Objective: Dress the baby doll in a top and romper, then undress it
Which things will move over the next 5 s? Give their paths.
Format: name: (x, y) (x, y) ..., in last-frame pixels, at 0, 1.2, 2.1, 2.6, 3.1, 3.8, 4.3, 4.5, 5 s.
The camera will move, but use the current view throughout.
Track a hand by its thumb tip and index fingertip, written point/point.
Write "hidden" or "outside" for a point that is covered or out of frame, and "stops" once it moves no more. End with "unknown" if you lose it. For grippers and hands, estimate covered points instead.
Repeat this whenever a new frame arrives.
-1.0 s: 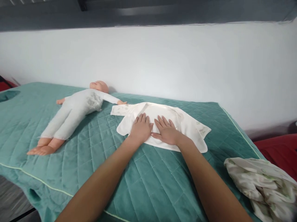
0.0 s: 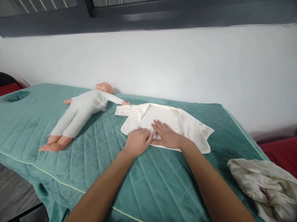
baby doll with white cloth body: (87, 104) (79, 92) (163, 114) (160, 117) (160, 119) (166, 122) (165, 126) (167, 121) (171, 119)
white patterned long-sleeved baby top: (164, 123) (130, 118) (130, 118) (139, 128) (139, 129) (142, 124) stops
left hand: (153, 132)/(148, 139) (65, 90)/(79, 98) (147, 108)/(149, 115) (142, 113)/(144, 110) (141, 109)/(143, 111) (133, 107)/(135, 105) (139, 106)/(141, 109) (135, 108)/(135, 107) (138, 110)/(138, 111)
right hand: (149, 142)/(151, 124) (88, 73)/(96, 76) (168, 94)/(176, 94) (138, 105)/(136, 100) (143, 109)/(140, 108) (144, 108)/(148, 107) (143, 109)/(146, 106) (155, 104)/(158, 100) (189, 113)/(188, 116)

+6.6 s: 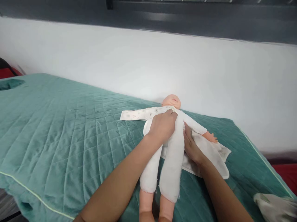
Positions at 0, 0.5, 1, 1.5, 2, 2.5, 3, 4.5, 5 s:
baby doll with white cloth body: (174, 133) (175, 129) (172, 130) (174, 128) (175, 136) (170, 124) (167, 152) (169, 123) (169, 130)
white patterned long-sleeved baby top: (153, 115) (160, 114) (160, 117) (164, 121) (159, 119) (164, 121) (206, 164) (223, 145) (215, 140)
left hand: (171, 118)/(174, 120) (173, 135)/(165, 133) (156, 137)/(157, 142) (181, 147)/(181, 154) (184, 124)/(182, 117) (210, 134)/(211, 135) (205, 128)/(208, 127) (200, 135)/(198, 136) unknown
right hand: (181, 130)/(182, 120) (184, 130)/(183, 120) (185, 129)/(183, 120) (185, 129)/(183, 120) (185, 129)/(183, 120) (184, 133)/(179, 122) (202, 139)/(192, 134) (251, 124)/(247, 128) (218, 128)/(213, 119)

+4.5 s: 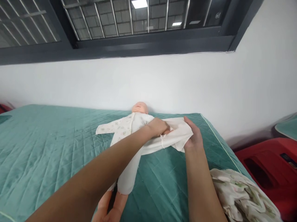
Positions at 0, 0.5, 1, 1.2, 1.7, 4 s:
baby doll with white cloth body: (136, 127) (133, 134) (128, 143) stops
white patterned long-sleeved baby top: (165, 137) (152, 134) (133, 133) (129, 135) (129, 135) (131, 133)
right hand: (182, 116)/(184, 119) (148, 124)/(150, 118) (134, 136)/(134, 120) (132, 138)/(130, 123) (128, 140)/(126, 132) (147, 151)/(150, 145)

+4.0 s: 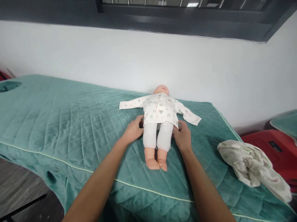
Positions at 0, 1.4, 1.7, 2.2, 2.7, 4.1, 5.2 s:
left hand: (145, 128)/(146, 117) (141, 125)/(138, 126) (141, 121)/(138, 121) (137, 115)/(137, 117) (136, 115)/(135, 117) (119, 107)/(121, 101) (150, 125)/(150, 112)
right hand: (173, 125)/(174, 122) (179, 130)/(180, 126) (193, 122)/(188, 121) (195, 115)/(193, 111) (200, 116)/(203, 111) unknown

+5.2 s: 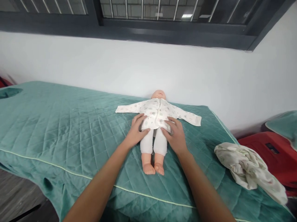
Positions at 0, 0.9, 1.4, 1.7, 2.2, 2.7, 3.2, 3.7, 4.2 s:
white patterned long-sleeved baby top: (158, 113) (172, 119) (176, 120) (176, 120) (178, 120) (178, 121) (177, 120) (188, 122) (203, 171)
white patterned footed romper pants: (245, 166) (245, 166) (245, 166) (245, 166) (245, 166) (245, 166) (245, 166) (245, 166) (237, 158)
left hand: (148, 128)/(148, 117) (128, 114)/(128, 117) unknown
right hand: (163, 128)/(163, 122) (187, 122)/(187, 126) (193, 122)/(192, 128) (197, 122)/(198, 129) (198, 123)/(196, 130) (197, 123)/(195, 128) (181, 124)/(181, 123) (185, 138)/(182, 134) (231, 167)/(233, 157)

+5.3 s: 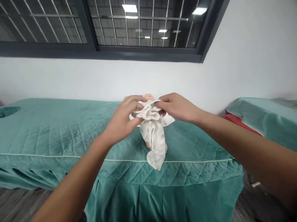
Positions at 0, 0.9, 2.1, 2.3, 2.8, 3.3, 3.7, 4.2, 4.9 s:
white patterned footed romper pants: (153, 128) (135, 161) (144, 147) (140, 146) (145, 145) (140, 150) (144, 147) (146, 147) (154, 148)
left hand: (145, 116)/(144, 113) (127, 104)/(128, 101) (148, 129)/(142, 134) (142, 119)/(141, 123) (149, 132)/(146, 132) (145, 131)/(141, 139) (149, 139)/(149, 138) (146, 139)/(149, 136) (150, 146)/(154, 141)
right hand: (154, 103)/(159, 112) (162, 136)/(162, 136) (149, 123)/(146, 123) (149, 140)/(145, 137) (151, 123)/(155, 123) (144, 141)/(142, 141) (151, 119)/(144, 122) (154, 123)/(149, 124) (157, 125)/(152, 122)

